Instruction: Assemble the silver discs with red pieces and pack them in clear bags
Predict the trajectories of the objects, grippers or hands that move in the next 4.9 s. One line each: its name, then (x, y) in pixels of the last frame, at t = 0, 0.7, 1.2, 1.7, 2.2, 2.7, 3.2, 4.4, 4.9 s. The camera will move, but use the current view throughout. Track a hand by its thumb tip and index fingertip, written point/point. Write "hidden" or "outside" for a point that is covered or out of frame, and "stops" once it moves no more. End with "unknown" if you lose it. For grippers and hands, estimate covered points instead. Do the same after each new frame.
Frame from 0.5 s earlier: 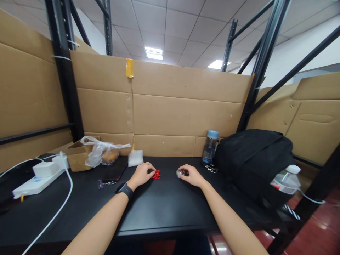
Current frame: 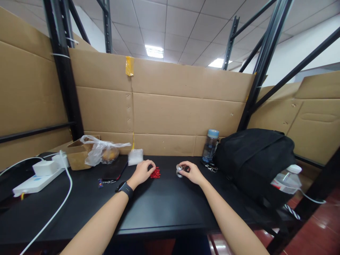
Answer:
silver disc: (180, 168) (167, 159) (168, 157) (168, 158) (168, 157) (168, 157) (168, 158) (169, 161) (171, 166)
small red piece: (154, 167) (165, 159) (166, 158) (167, 159) (167, 158) (168, 159) (167, 159) (168, 161) (170, 165)
left hand: (155, 168)/(155, 169) (166, 160)/(167, 159) (166, 159)/(167, 159) (165, 159)/(166, 159) (166, 158)/(167, 158) (166, 159)/(167, 159) (166, 159)/(167, 159) (167, 160)/(168, 161) (169, 165)/(169, 166)
right hand: (180, 173)/(179, 166) (168, 162)/(169, 156) (169, 162)/(170, 157) (169, 162)/(169, 158) (169, 161)/(170, 157) (171, 160)/(172, 156) (169, 162)/(170, 158) (169, 162)/(169, 165) (172, 164)/(172, 166)

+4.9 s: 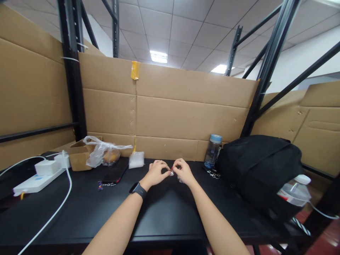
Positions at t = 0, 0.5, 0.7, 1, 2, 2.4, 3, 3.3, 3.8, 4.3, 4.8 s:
silver disc: hidden (181, 178) (181, 178) (181, 176) (177, 168) (172, 164) (171, 164) (170, 164) (171, 167) (180, 169) (178, 170)
small red piece: hidden hidden hidden hidden (163, 165) (168, 164) (168, 164) (168, 164) (170, 167) (174, 167) (178, 166)
left hand: (170, 170)/(170, 171) (153, 172)/(157, 173) (157, 174)/(157, 176) (159, 177)/(160, 179) (162, 166)/(164, 167) (166, 163)/(167, 164) (168, 165)/(169, 165) (168, 165)/(169, 165) (168, 163)/(171, 162) (160, 167)/(164, 167) (150, 165)/(154, 161)
right hand: (174, 169)/(173, 170) (177, 167)/(175, 167) (178, 175)/(177, 170) (181, 183)/(178, 175) (175, 174)/(174, 163) (171, 170)/(174, 160) (169, 172)/(173, 163) (171, 169)/(172, 165) (172, 166)/(172, 170) (182, 166)/(181, 168) (184, 168)/(182, 168)

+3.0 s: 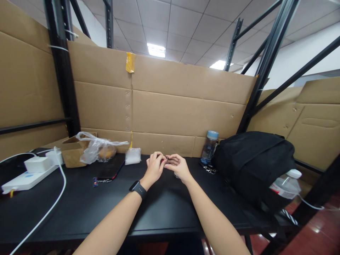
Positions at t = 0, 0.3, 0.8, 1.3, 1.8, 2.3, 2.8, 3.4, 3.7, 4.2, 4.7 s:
silver disc: (167, 165) (167, 165) (167, 165) (167, 165) (167, 165) (167, 165) (167, 165) (167, 165) (167, 165) (168, 165) (173, 158)
silver disc: (167, 160) (166, 160) (168, 163) (177, 165) (175, 166) (175, 166) (175, 166) (175, 166) (174, 166) (176, 165) (177, 166)
small red piece: (165, 160) (165, 160) (166, 163) (171, 162) (175, 162) (175, 162) (175, 162) (175, 162) hidden hidden hidden
small clear plastic bag: hidden hidden hidden hidden hidden (135, 153) (136, 153) (154, 153) (161, 155) (160, 159) (160, 159)
left hand: (165, 161)/(166, 161) (164, 161)/(165, 161) (165, 159)/(168, 158) (156, 163)/(161, 163) (147, 162)/(151, 158) (133, 161)/(133, 162) (135, 161)/(135, 160) (149, 157)/(153, 157) (159, 159)/(161, 159) (168, 162)/(168, 165) (169, 157)/(173, 158)
right hand: (166, 167)/(170, 159) (167, 165)/(169, 161) (168, 162)/(169, 166) (178, 162)/(178, 164) (180, 164)/(179, 164) (179, 165)/(178, 163) (178, 165)/(177, 163) (177, 166)/(175, 163) (175, 166)/(172, 166) (181, 166)/(174, 161) (181, 166)/(174, 165)

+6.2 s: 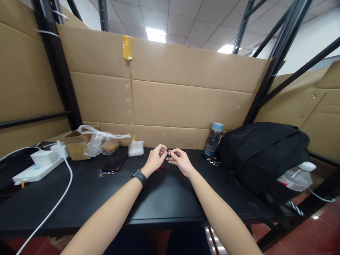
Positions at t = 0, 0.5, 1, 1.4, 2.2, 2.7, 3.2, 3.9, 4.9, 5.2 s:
left hand: (167, 153)/(167, 151) (161, 154)/(161, 155) (162, 159)/(164, 161) (164, 161)/(166, 162) (164, 161)/(167, 162) (164, 162)/(166, 166) (165, 163)/(165, 167) (159, 158)/(163, 154) (161, 155)/(162, 154) (161, 160)/(162, 157)
right hand: (171, 153)/(171, 153) (172, 155)/(172, 148) (175, 160)/(174, 153) (171, 161)/(171, 154) (169, 160)/(169, 157) (166, 156)/(171, 153) (169, 157)/(171, 154) (171, 160)/(170, 156) (173, 157)/(168, 156) (170, 160)/(167, 157)

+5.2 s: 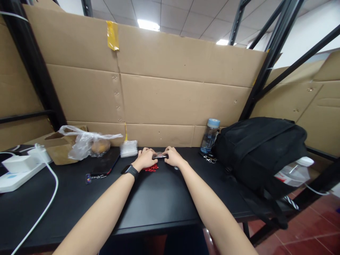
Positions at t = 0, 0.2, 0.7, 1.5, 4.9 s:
small clear plastic bag: (160, 155) (160, 154) (160, 155) (160, 156) (149, 149)
left hand: (156, 160)/(157, 157) (154, 156)/(157, 154) (154, 152)/(156, 148) (159, 162)/(162, 160) unknown
right hand: (165, 160)/(162, 156) (165, 156)/(162, 155) (167, 152)/(164, 149) (166, 156)/(165, 154) (175, 167)/(174, 161)

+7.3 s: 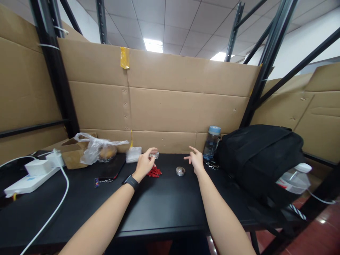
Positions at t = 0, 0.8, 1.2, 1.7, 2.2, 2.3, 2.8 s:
left hand: (153, 158)/(157, 151) (156, 154)/(159, 152) (156, 156)/(158, 153) (156, 153)/(159, 151) (157, 153)/(159, 155) (157, 153)/(159, 159) (158, 157)/(159, 165)
right hand: (190, 152)/(189, 147) (194, 151)/(198, 148) (190, 149)/(191, 149) (189, 151)/(190, 147) (188, 148)/(185, 153) stops

